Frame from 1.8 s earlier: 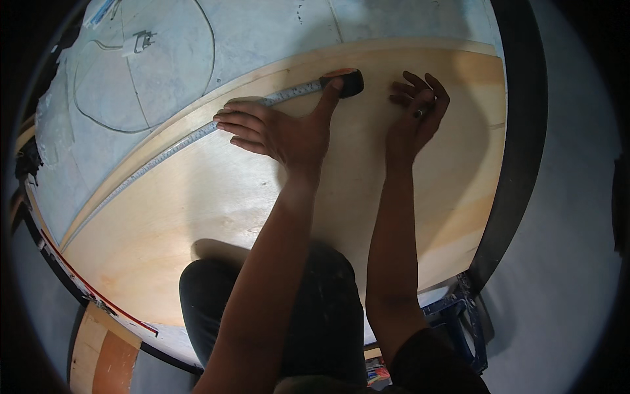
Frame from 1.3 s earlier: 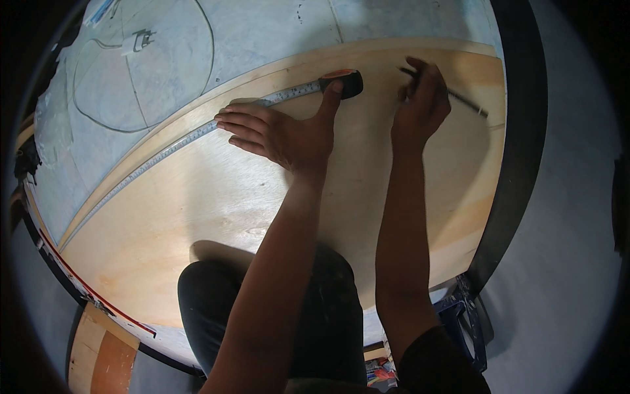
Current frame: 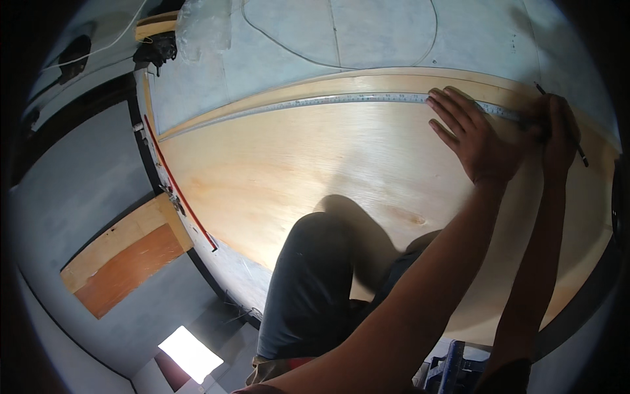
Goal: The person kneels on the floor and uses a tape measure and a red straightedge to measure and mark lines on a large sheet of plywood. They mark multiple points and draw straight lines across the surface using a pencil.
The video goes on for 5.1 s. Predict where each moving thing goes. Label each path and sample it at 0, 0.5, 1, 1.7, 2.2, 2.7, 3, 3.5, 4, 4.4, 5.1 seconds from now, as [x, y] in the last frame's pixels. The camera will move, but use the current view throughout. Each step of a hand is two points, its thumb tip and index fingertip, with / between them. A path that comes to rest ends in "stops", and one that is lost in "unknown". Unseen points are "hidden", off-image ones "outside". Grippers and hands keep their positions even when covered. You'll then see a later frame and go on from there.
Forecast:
black pencil: [562, 124] [560, 116] [528, 65] [515, 78] [510, 75] [509, 74] [512, 76] [512, 76] [505, 73] [509, 78] [504, 76]
left hand: [527, 125]/[444, 89] [517, 120]/[440, 88] [524, 124]/[440, 86] [520, 118]/[437, 84] [519, 116]/[436, 83] [518, 113]/[436, 84] unknown
right hand: [553, 98]/[540, 99] [547, 88]/[533, 91] [516, 69]/[518, 74] [505, 84]/[509, 89] [501, 83]/[507, 88] [502, 82]/[508, 88] [501, 81]/[507, 88] [505, 79]/[509, 86] [508, 76]/[516, 85] [507, 78]/[512, 86] [504, 69]/[509, 79]

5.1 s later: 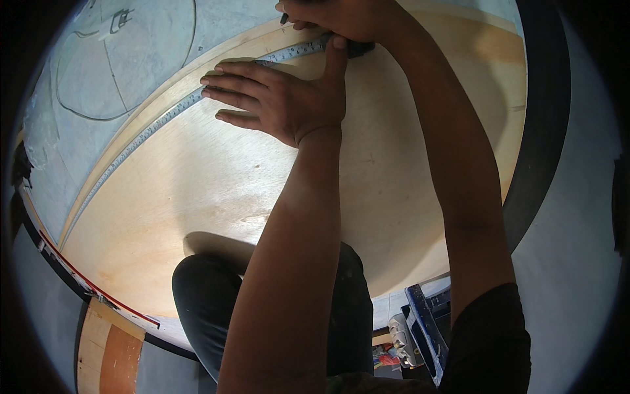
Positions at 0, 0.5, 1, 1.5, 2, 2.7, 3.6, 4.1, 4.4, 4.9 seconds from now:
black and orange tape measure: [352, 45] [353, 46] [352, 45] [351, 42] [205, 89] [75, 285] [76, 287] [79, 298] [97, 297] [156, 243]
black pencil: [288, 12] [293, 12] [291, 9] [377, 60] [246, 84] [80, 270] [74, 276] [78, 286] [98, 291] [151, 230]
left hand: [334, 42]/[217, 69] [341, 47]/[216, 69] [332, 42]/[218, 69] [345, 46]/[222, 67] [221, 143]/[163, 141] [186, 263]/[174, 283] [187, 268]/[179, 277] [188, 267]/[179, 276] [185, 266]/[176, 277] [181, 261]/[171, 275]
right hand: [284, 4]/[298, 12] [287, 11]/[301, 17] [286, 11]/[299, 17] [340, 62]/[349, 20] [238, 95]/[221, 69] [83, 275]/[78, 271] [78, 281]/[75, 276] [80, 292]/[77, 285] [100, 292]/[97, 284] [154, 233]/[155, 228]

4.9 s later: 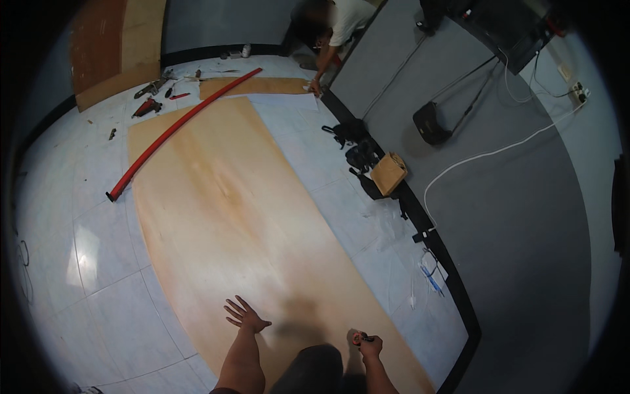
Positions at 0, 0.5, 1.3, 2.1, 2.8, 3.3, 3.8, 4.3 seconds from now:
black and orange tape measure: [360, 339] [357, 247] [353, 238] stops
black pencil: [368, 338] [360, 248] [296, 255] [290, 256] [285, 257] [310, 267] [352, 391] outside
long red straightedge: [172, 128] [172, 128] [172, 128] [194, 113] [213, 152] [282, 187] [349, 278] [386, 382]
left hand: [273, 323]/[234, 298] [273, 325]/[236, 300] [151, 178]/[136, 164] [139, 182]/[132, 179] [183, 234]/[177, 232] [299, 325]/[291, 325] outside [268, 365]/[265, 354]
right hand: [359, 335]/[366, 338] [358, 246]/[363, 243] [295, 252]/[304, 241] [291, 253]/[302, 243] [285, 250]/[296, 242] [298, 264]/[301, 259] [350, 378]/[344, 384] outside

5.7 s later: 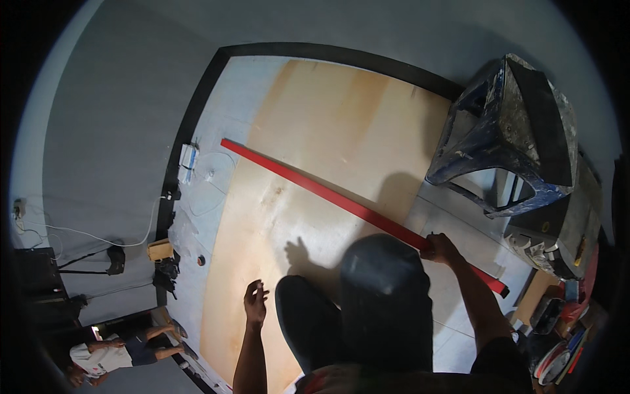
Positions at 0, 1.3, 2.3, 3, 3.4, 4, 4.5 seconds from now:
black pencil: [431, 239] [442, 253] [443, 253] [449, 257] [452, 259] [457, 264] [457, 267]
long red straightedge: [354, 208] [376, 216] [375, 214] [356, 207] [343, 198] [337, 198] [335, 198]
left hand: [260, 284]/[260, 281] [332, 190]/[299, 185] [332, 189]/[299, 183] [326, 195]/[302, 187] [313, 179]/[283, 171] [305, 175]/[275, 158] [304, 177]/[274, 159]
right hand: [421, 255]/[427, 247] [429, 251]/[436, 240] [429, 252]/[437, 239] [434, 255]/[441, 240] [439, 259]/[447, 245] [447, 265]/[454, 251] [446, 268]/[453, 254]

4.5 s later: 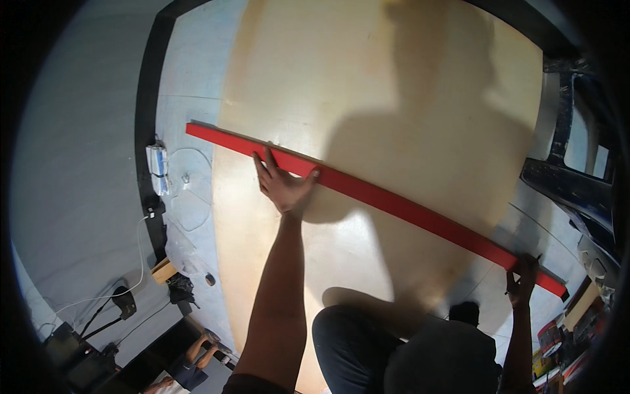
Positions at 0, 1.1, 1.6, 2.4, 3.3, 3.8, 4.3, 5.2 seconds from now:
black pencil: [523, 275] [499, 208] [231, 111] [233, 129] [232, 123] [227, 125] [230, 124] [254, 131]
long red straightedge: [374, 196] [372, 198] [291, 162] [280, 163] [283, 163] [285, 164] [286, 163] [305, 166]
left hand: [320, 168]/[265, 148] [317, 172]/[257, 151] [322, 168]/[267, 150] [320, 173]/[286, 158] [324, 173]/[289, 160] [326, 174]/[292, 160] [320, 170]/[293, 159] [334, 175]/[285, 153]
right hand: [510, 274]/[520, 258] [495, 199]/[494, 182] [224, 116]/[228, 117] [226, 130]/[225, 128] [223, 125]/[227, 126] [220, 126]/[225, 128] [223, 126]/[225, 127] [245, 133]/[248, 133]

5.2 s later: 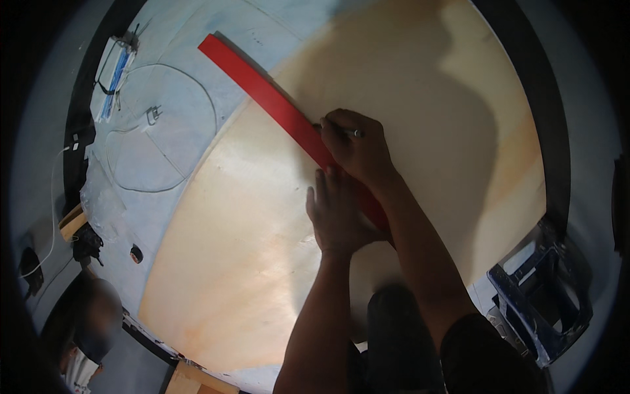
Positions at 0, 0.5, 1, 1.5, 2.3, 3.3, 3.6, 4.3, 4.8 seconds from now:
black pencil: [341, 130] [307, 76] [317, 89] [356, 148] [403, 201] [447, 293] [454, 304] [472, 306] [457, 297]
long red straightedge: [361, 198] [351, 190] [361, 196] [371, 210] [390, 230] [391, 246] stops
left hand: [389, 225]/[341, 168] [378, 205]/[336, 158] [384, 215]/[335, 161] [385, 220]/[339, 162] [376, 208]/[339, 159] [356, 188]/[317, 143] [351, 183]/[311, 139] [348, 177]/[312, 137] [344, 178]/[309, 132]
right hand: [325, 124]/[326, 124] [292, 79]/[297, 84] [303, 96]/[309, 98] [346, 147]/[346, 144] [395, 203]/[395, 202] [443, 292]/[444, 288] [449, 302]/[450, 299] [468, 302]/[468, 299] [453, 293]/[452, 292]

